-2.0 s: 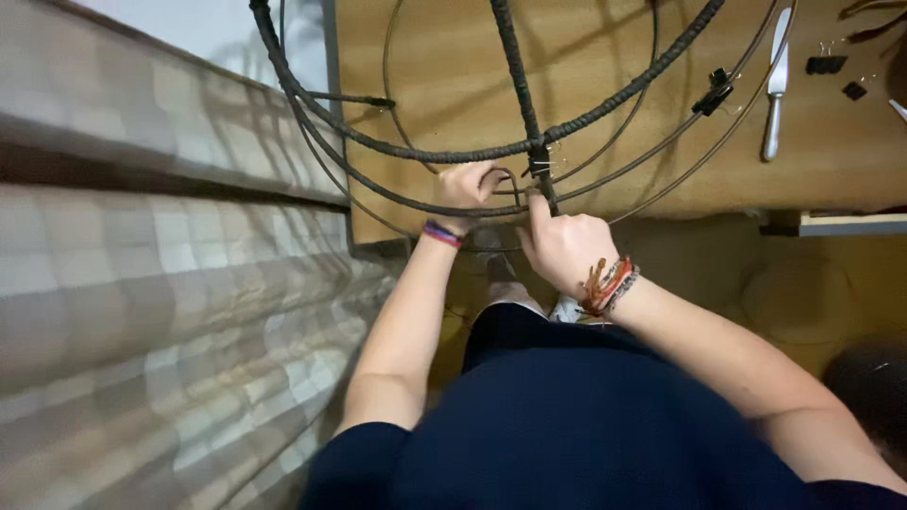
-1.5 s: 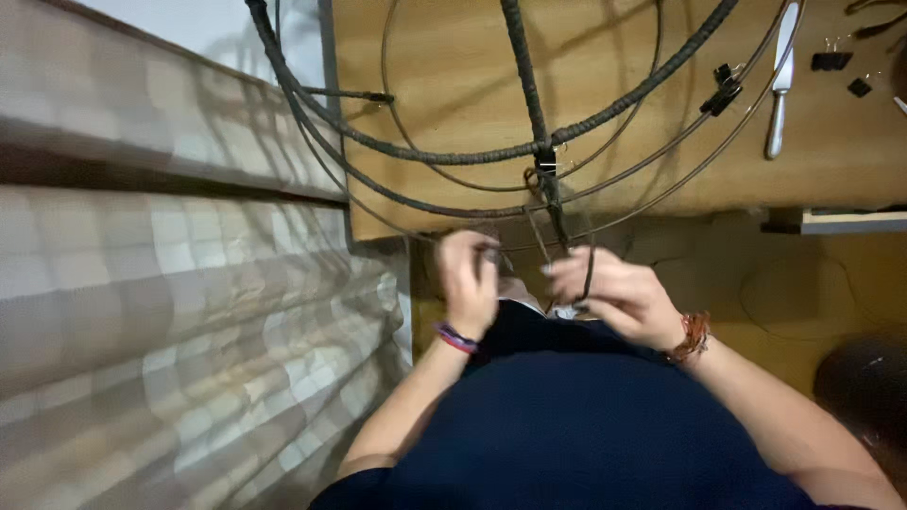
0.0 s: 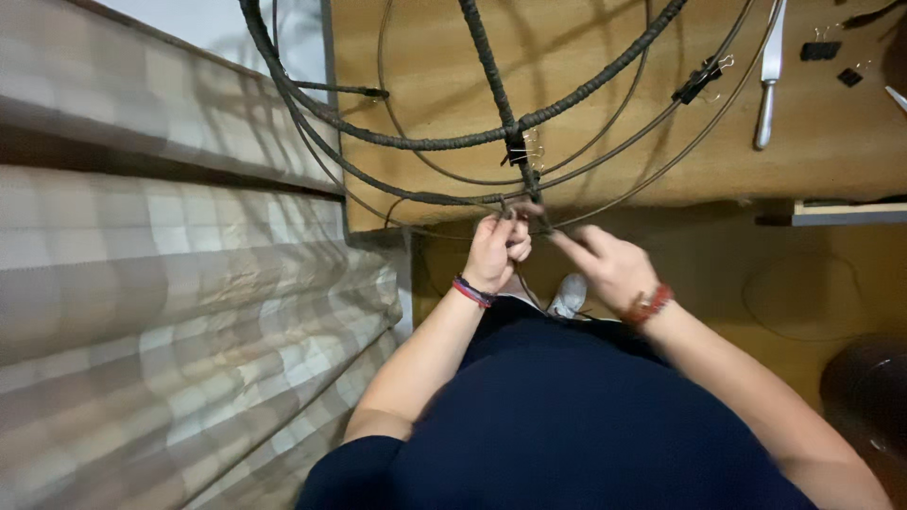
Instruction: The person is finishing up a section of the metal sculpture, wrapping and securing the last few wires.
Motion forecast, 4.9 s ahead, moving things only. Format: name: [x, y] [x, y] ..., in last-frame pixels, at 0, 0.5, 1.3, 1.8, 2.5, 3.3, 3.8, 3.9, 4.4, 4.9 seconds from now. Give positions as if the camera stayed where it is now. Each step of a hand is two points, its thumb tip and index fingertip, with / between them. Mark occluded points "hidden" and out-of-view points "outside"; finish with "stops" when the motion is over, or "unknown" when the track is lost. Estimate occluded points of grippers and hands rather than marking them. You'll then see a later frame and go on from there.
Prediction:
dark wrapping cord: [519, 262] [515, 259] [513, 254] [514, 263] [514, 262] [501, 158] [508, 253] [520, 268] [528, 276] [516, 234]
left hand: [514, 212]/[538, 220] [531, 219]/[539, 225] [540, 223]/[546, 227] [534, 223]/[543, 224] [510, 221]/[524, 226] [501, 162]/[497, 147] [496, 225]/[528, 207] [509, 218]/[527, 206] [509, 215]/[530, 224] [501, 208]/[528, 217]
right hand: [582, 260]/[562, 246] [560, 254]/[544, 219] [563, 254]/[561, 228] [572, 254]/[568, 223] [660, 277]/[656, 283] [504, 210]/[499, 206] [522, 308]/[512, 315] [579, 302]/[565, 315] [676, 266]/[671, 264] [600, 261]/[582, 250]

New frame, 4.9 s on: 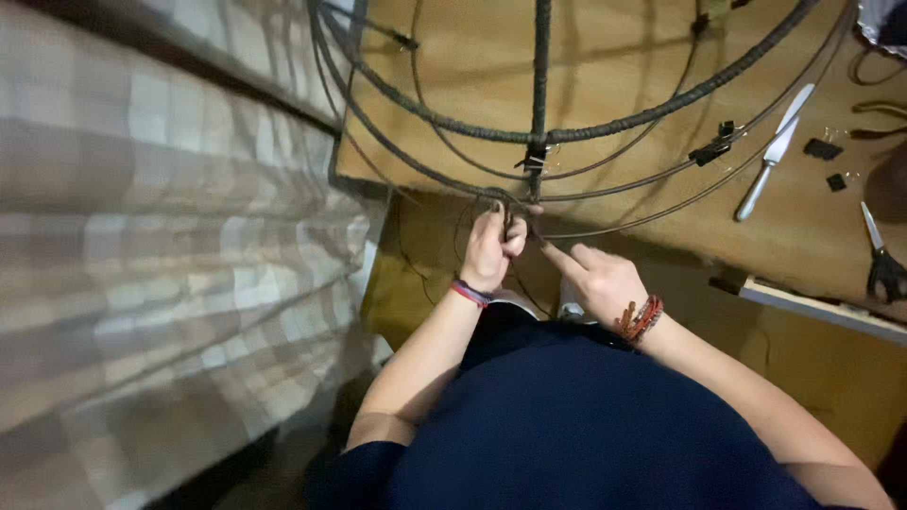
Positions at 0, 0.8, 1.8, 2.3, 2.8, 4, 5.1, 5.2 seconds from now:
dark wrapping cord: [510, 234] [515, 210] [517, 223] [525, 216] [502, 243] [499, 166] [606, 178] [610, 186]
left hand: [505, 206]/[528, 222] [532, 217]/[546, 221] [533, 222]/[547, 226] [534, 222]/[540, 233] [510, 224]/[529, 223] [505, 167]/[514, 124] [509, 226]/[530, 230] [512, 228]/[525, 237]
right hand: [577, 282]/[565, 267] [597, 297]/[601, 293] [550, 256]/[545, 235] [554, 254]/[554, 246] [535, 264]/[535, 234] [506, 207]/[500, 194] [622, 302]/[609, 271] [637, 271]/[632, 240]

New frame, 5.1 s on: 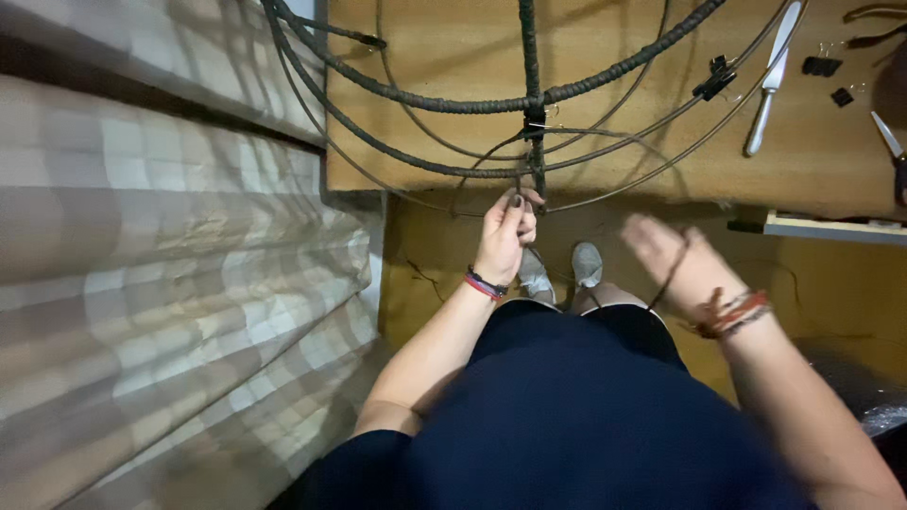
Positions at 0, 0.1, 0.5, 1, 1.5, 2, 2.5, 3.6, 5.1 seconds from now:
dark wrapping cord: [609, 136] [617, 142] [598, 163] [540, 184] [523, 197] [518, 183] [476, 206] [500, 187] [668, 279]
black binder clip: [714, 84] [714, 84] [714, 84] [714, 84] [714, 84] [734, 68] [539, 192] [622, 111] [512, 175]
left hand: [518, 205]/[540, 205] [522, 206]/[537, 214] [537, 218]/[525, 223] [526, 211]/[524, 182] [512, 199]/[529, 213] [516, 198]/[532, 215] [516, 194]/[530, 213] [509, 205]/[512, 199] [506, 218]/[497, 186]
right hand: [649, 262]/[629, 232] [664, 224]/[651, 193] [626, 204]/[623, 191] [539, 186]/[539, 175] [706, 164]/[711, 137] [736, 83]/[742, 58] [566, 210]/[560, 175] [621, 127]/[625, 113] [582, 121]/[586, 110]

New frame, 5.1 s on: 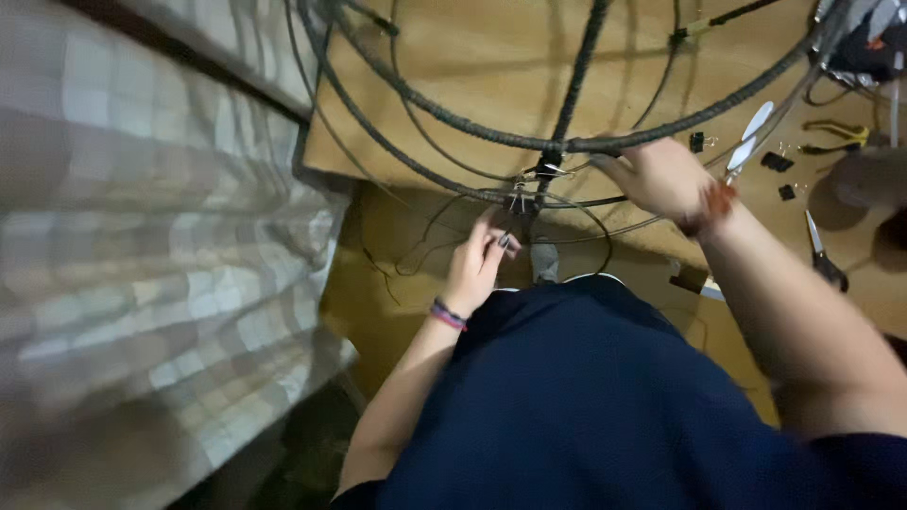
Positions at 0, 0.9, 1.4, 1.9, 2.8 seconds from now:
left hand: [501, 244]/[498, 211] [597, 287]/[713, 163] [658, 291]/[754, 162] [639, 279]/[733, 147] [793, 374]/[888, 209]
right hand: [591, 170]/[595, 160] outside outside outside outside

